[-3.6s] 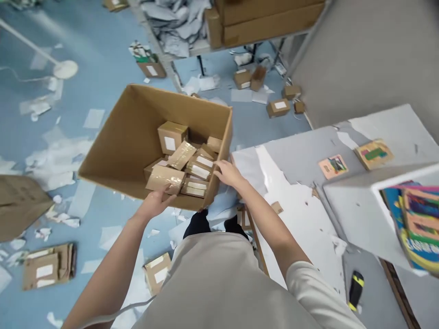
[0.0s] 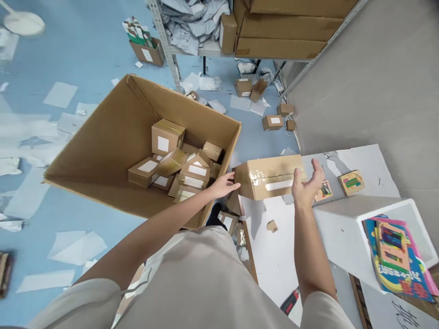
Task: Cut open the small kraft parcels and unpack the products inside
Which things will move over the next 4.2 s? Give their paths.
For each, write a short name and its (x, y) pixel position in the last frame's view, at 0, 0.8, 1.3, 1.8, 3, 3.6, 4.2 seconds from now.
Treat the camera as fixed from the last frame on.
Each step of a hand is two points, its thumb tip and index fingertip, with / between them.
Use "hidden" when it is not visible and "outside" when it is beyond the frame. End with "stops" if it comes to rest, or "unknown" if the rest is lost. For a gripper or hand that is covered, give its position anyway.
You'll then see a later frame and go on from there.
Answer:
large taped kraft parcel with wide label: (167, 137) (167, 136) (164, 134) (175, 161) (147, 200) (292, 246) (283, 214)
left hand: (238, 186)/(234, 173) (156, 133)/(150, 131) (154, 138)/(152, 132) (178, 177)/(185, 170) (91, 203)/(105, 184) (267, 269)/(263, 249) (265, 233)/(261, 210)
right hand: (294, 171)/(309, 160) (163, 144)/(170, 133) (178, 135)/(184, 137) (187, 170)/(182, 173) (197, 219)/(204, 190) (340, 267)/(329, 240) (317, 218)/(317, 209)

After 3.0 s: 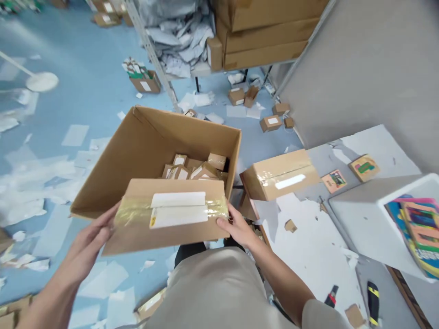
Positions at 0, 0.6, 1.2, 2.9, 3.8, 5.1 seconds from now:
large taped kraft parcel with wide label: (168, 215) (327, 248) (304, 212) stops
small flat taped kraft parcel: (200, 208) (200, 208) (200, 208) (187, 186) (330, 306) (320, 272)
left hand: (121, 224)/(129, 206) (298, 268)/(288, 248) (287, 232)/(278, 209) (170, 186)/(171, 183) (310, 293)/(312, 267) unknown
right hand: (218, 226)/(219, 197) (376, 256)/(357, 229) (338, 208)/(336, 200) (199, 193)/(211, 182) outside (320, 309)/(332, 300)

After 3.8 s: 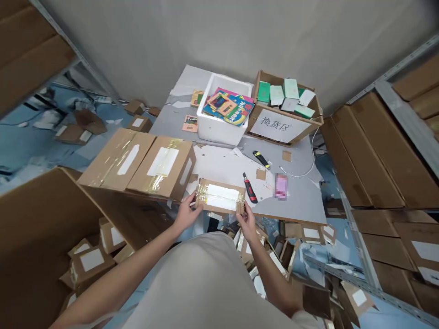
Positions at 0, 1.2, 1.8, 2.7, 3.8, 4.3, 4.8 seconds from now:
small flat taped kraft parcel: (220, 196) (224, 181) (227, 177) (228, 181) (226, 175) (224, 178) (224, 179)
right hand: (238, 214)/(244, 201) (237, 199)/(241, 187) (238, 194)/(245, 184) (241, 196)/(249, 184) (240, 188)/(241, 181) (242, 184)/(240, 185) (235, 200)/(239, 189)

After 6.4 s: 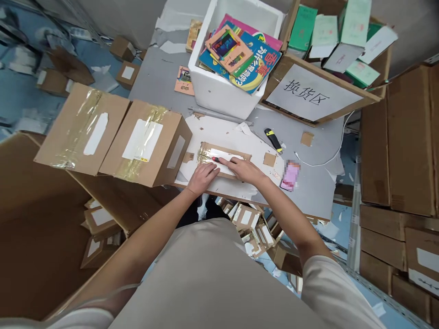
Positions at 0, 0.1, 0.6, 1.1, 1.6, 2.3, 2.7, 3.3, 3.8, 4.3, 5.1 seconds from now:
red and black utility knife: (222, 161) (221, 161) (222, 163) (241, 169) (276, 178) (255, 177) (269, 195) (245, 172) (237, 204) (267, 165) (259, 175)
left hand: (216, 175)/(220, 171) (216, 175)/(220, 171) (217, 175)/(221, 171) (217, 175)/(221, 171) (218, 175)/(221, 170) (222, 175)/(219, 146) (225, 173)/(219, 144) (214, 177)/(210, 162) (225, 142)/(226, 128) (209, 166)/(204, 158) (227, 175)/(223, 140)
right hand: (232, 168)/(218, 158) (233, 169)/(217, 159) (232, 165)/(213, 158) (247, 169)/(231, 164) (282, 187)/(270, 172) (255, 189)/(253, 174) (264, 202)/(267, 191) (242, 169)/(245, 167) (233, 198)/(233, 193) (262, 160)/(263, 157) (259, 186)/(264, 170)

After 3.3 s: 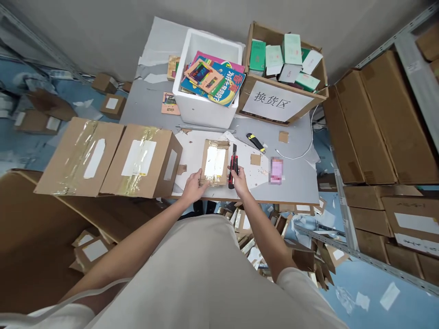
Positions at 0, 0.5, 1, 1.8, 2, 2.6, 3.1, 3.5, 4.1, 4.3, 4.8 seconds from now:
small flat taped kraft parcel: (215, 163) (214, 164) (218, 163) (220, 164) (219, 164) (221, 163) (221, 163) (220, 164) (219, 163) (220, 172) (217, 167)
red and black utility knife: (233, 168) (229, 197) (249, 161) (247, 172) (247, 173) (243, 171) (245, 176) (245, 182) (247, 172) (248, 170) (248, 181)
left hand: (208, 181)/(202, 169) (213, 149)/(213, 138) (203, 171)/(197, 166) (219, 178)/(211, 148) (219, 177)/(211, 148) (221, 174)/(213, 148) (220, 175)/(212, 150) (220, 176)/(212, 151) (203, 176)/(197, 165) (198, 168)/(197, 166) (192, 182)/(192, 173)
right hand: (232, 170)/(235, 167) (228, 195)/(228, 192) (248, 159)/(248, 157) (249, 182)/(251, 167) (249, 181)/(251, 167) (248, 180)/(247, 165) (249, 185)/(247, 169) (249, 193)/(247, 177) (244, 175)/(245, 171) (245, 173)/(245, 168) (243, 182)/(246, 180)

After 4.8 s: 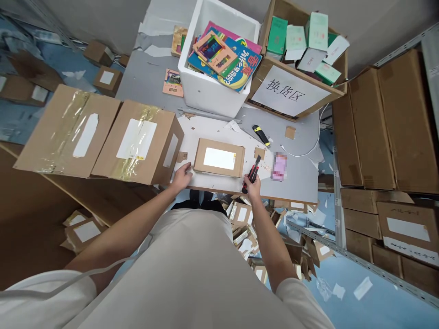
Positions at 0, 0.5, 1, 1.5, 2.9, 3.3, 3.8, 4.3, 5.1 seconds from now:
small flat taped kraft parcel: (219, 158) (221, 160) (221, 149) (220, 150) (219, 150) (218, 149) (220, 149) stops
red and black utility knife: (251, 175) (251, 162) (244, 155) (221, 150) (259, 159) (255, 158) (249, 155) (242, 169) (244, 152)
left hand: (192, 171)/(193, 162) (202, 162)/(199, 158) (211, 167)/(218, 161) (210, 161)/(216, 161) (215, 163)/(214, 159) (219, 162)/(217, 159) (220, 164)/(211, 135) (221, 165)/(208, 136) unknown
right hand: (245, 176)/(248, 174) (244, 165)/(247, 166) (242, 159)/(241, 152) (224, 156)/(216, 147) (272, 164)/(258, 157) (257, 168)/(259, 153) (251, 169)/(251, 151) (247, 179)/(244, 164) (242, 154)/(243, 150)

